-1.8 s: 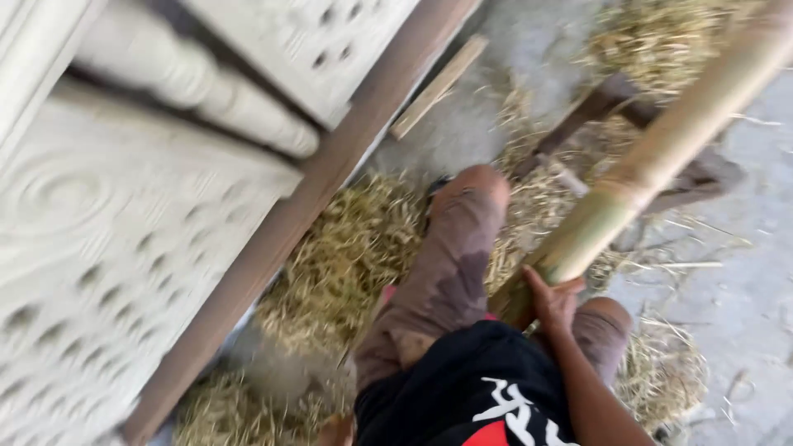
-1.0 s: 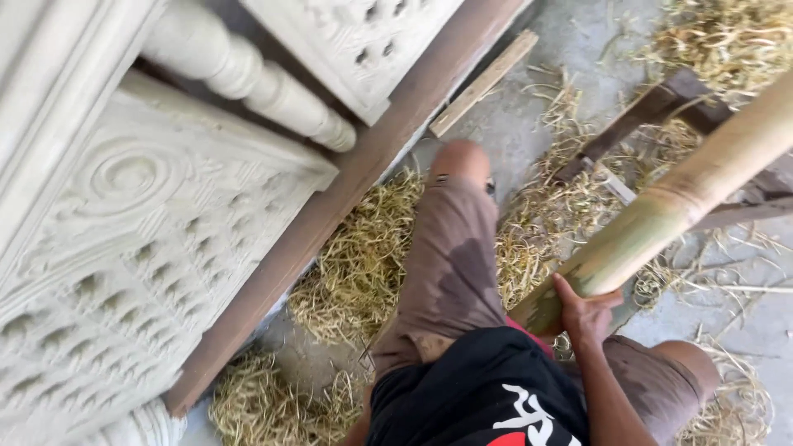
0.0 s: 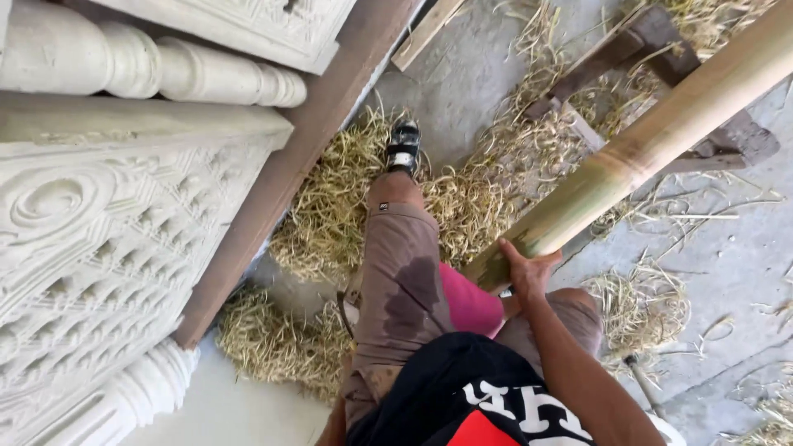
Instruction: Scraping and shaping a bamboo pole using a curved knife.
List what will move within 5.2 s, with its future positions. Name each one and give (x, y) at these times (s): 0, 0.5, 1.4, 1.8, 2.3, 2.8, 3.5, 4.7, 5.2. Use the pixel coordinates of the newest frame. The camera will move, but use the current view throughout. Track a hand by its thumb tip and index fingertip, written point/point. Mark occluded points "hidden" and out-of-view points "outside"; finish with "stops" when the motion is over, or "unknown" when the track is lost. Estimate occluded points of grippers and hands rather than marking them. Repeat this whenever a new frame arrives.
thick bamboo pole: (617, 171) (583, 203) (531, 267) (560, 268) (598, 249) (614, 201) (595, 220) (578, 228) (571, 226)
curved knife with wooden handle: hidden (375, 363) outside outside (346, 359) (363, 313) (411, 190) (469, 230) (435, 252)
pink cushion: (466, 304) (398, 304) outside (360, 441) (396, 346) (435, 358) (425, 361) stops
left hand: (369, 359)/(359, 358) (390, 351)/(383, 359) outside outside (373, 389)/(364, 387) (325, 394)/(316, 383) (403, 238)/(387, 240) (449, 284)/(435, 261) (441, 271)/(426, 250)
right hand: (502, 245)/(557, 249) (498, 251)/(551, 259) (530, 248)/(573, 254) (590, 230)/(637, 235) (584, 240)/(637, 247) (544, 239)/(593, 243) (522, 272)/(572, 283) (510, 277)/(556, 288) (502, 276)/(552, 287)

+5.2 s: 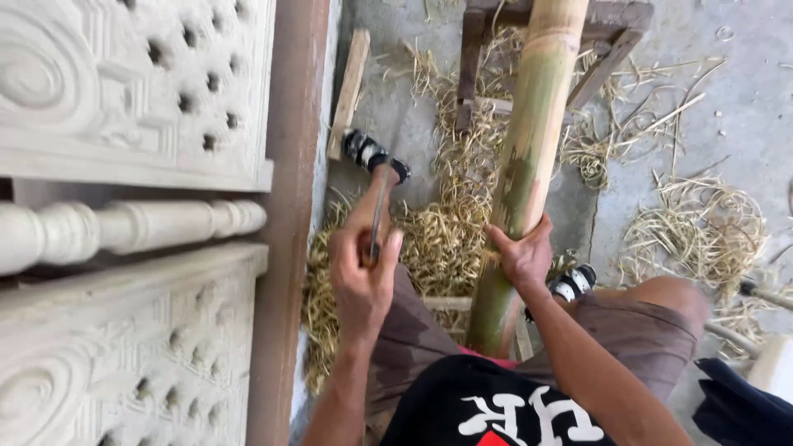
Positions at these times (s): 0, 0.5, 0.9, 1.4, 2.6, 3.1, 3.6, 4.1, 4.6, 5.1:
thick bamboo pole: (528, 155) (531, 160) (532, 174) stops
curved knife with wooden handle: (377, 221) (433, 135) (506, 203) (540, 90) (530, 222) (560, 132) (537, 247) (539, 142) (543, 150) (512, 261)
left hand: (389, 231)/(371, 224) (412, 196)/(420, 200) (476, 209)/(453, 224) (521, 102)/(501, 116) (523, 224)/(494, 233) (547, 142)/(517, 150) (524, 253)/(497, 263) (521, 143)/(500, 156) (524, 157)/(503, 163) (502, 259)/(474, 264)
right hand: (490, 226)/(545, 211) (501, 221)/(555, 206) (635, 190)/(636, 191) (578, 100)/(580, 108) (558, 241)/(559, 248) (587, 144)/(597, 154) (565, 259)/(577, 269) (570, 157)/(576, 173) (577, 162)/(588, 176) (553, 273)/(561, 286)

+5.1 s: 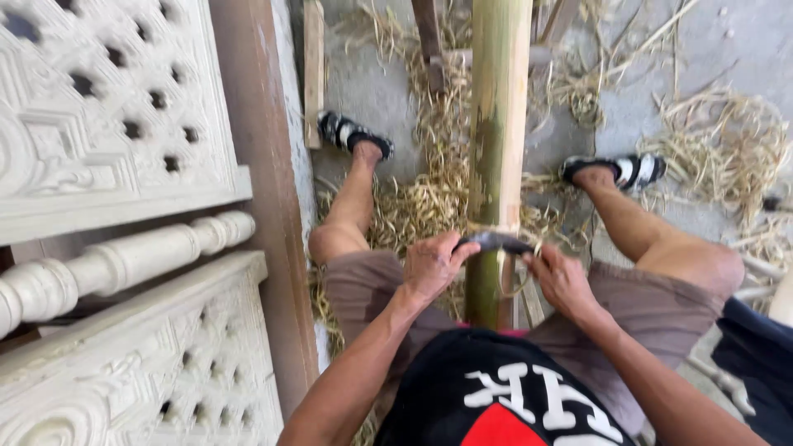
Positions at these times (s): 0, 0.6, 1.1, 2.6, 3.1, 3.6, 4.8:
curved knife with wooden handle: (491, 240) (499, 88) (498, 200) (510, 185) (511, 226) (509, 240) (506, 278)
left hand: (475, 241)/(450, 250) (481, 98)/(460, 113) (481, 215)/(460, 223) (488, 201)/(465, 216) (496, 243)/(472, 255) (490, 248)/(469, 264) (493, 276)/(467, 285)
right hand: (537, 245)/(548, 256) (532, 94)/(542, 92) (530, 207)/(554, 220) (538, 192)/(555, 195) (538, 233)/(554, 234) (545, 235)/(549, 235) (534, 280)/(544, 285)

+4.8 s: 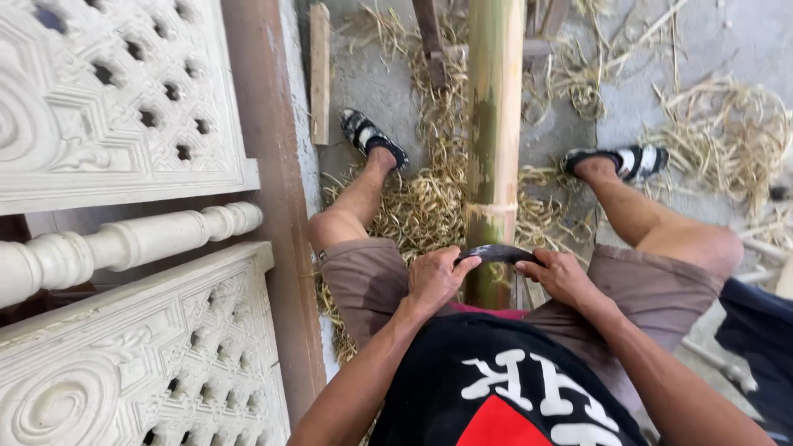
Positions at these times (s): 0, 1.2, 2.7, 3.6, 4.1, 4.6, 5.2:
curved knife with wooden handle: (492, 253) (476, 199) (470, 197) (471, 69) (469, 124) (470, 220) (474, 46)
left hand: (477, 249)/(453, 260) (464, 216)/(441, 224) (454, 217)/(440, 225) (454, 81)/(441, 95) (451, 137)/(437, 146) (451, 229)/(437, 238) (456, 61)/(441, 79)
right hand: (520, 254)/(531, 259) (508, 221)/(527, 227) (507, 226)/(519, 233) (498, 80)/(514, 86) (503, 134)/(524, 145) (498, 232)/(525, 245) (503, 57)/(524, 65)

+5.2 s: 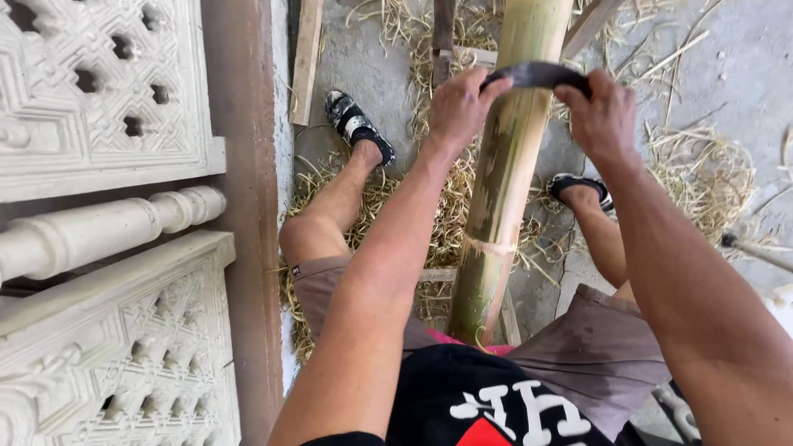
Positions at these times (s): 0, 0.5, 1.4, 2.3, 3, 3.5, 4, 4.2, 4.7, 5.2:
curved knife with wooden handle: (529, 74) (511, 201) (541, 35) (498, 249) (552, 60) (509, 272) (507, 249) (497, 274) (503, 259) (506, 240)
left hand: (508, 88)/(484, 102) (490, 206)/(466, 211) (519, 49)/(495, 62) (484, 249)/(462, 254) (530, 70)/(504, 78) (497, 275)/(470, 277) (487, 259)/(464, 264) (480, 284)/(455, 289) (487, 260)/(469, 261) (487, 258)/(467, 260)
right hand: (559, 94)/(577, 107) (540, 212)/(560, 227) (570, 56)/(586, 65) (525, 271)/(540, 284) (578, 82)/(595, 90) (542, 286)/(558, 298) (542, 268)/(558, 281) (521, 299)/(531, 307) (538, 265)/(557, 274) (536, 259)/(557, 271)

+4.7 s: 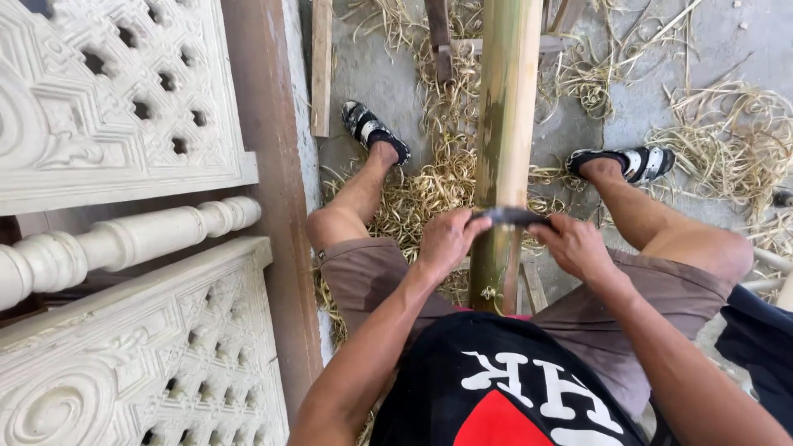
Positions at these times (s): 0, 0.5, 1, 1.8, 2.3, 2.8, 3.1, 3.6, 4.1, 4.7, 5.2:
thick bamboo pole: (504, 140) (504, 140) (504, 140) (504, 140) (504, 116) (510, 113) (506, 110) (505, 117) (507, 113) stops
curved knife with wooden handle: (503, 216) (504, 197) (517, 154) (425, 126) (407, 209) hidden hidden hidden (411, 78) (509, 125) (509, 46)
left hand: (487, 217)/(471, 221) (486, 215)/(469, 221) (500, 165)/(478, 175) (414, 196)/(409, 201) (439, 213)/(421, 215) (470, 192)/(474, 223) (476, 189)/(480, 209) (462, 189)/(454, 206) (394, 130)/(395, 148) (490, 128)/(472, 143) (488, 54)/(470, 69)
right hand: (538, 218)/(559, 226) (535, 212)/(558, 222) (542, 166)/(565, 172) (609, 199)/(610, 196) (492, 201)/(525, 187) (470, 195)/(523, 184) (483, 192)/(528, 176) (478, 195)/(524, 170) (482, 196)/(527, 176) (537, 136)/(545, 143) (531, 50)/(550, 59)

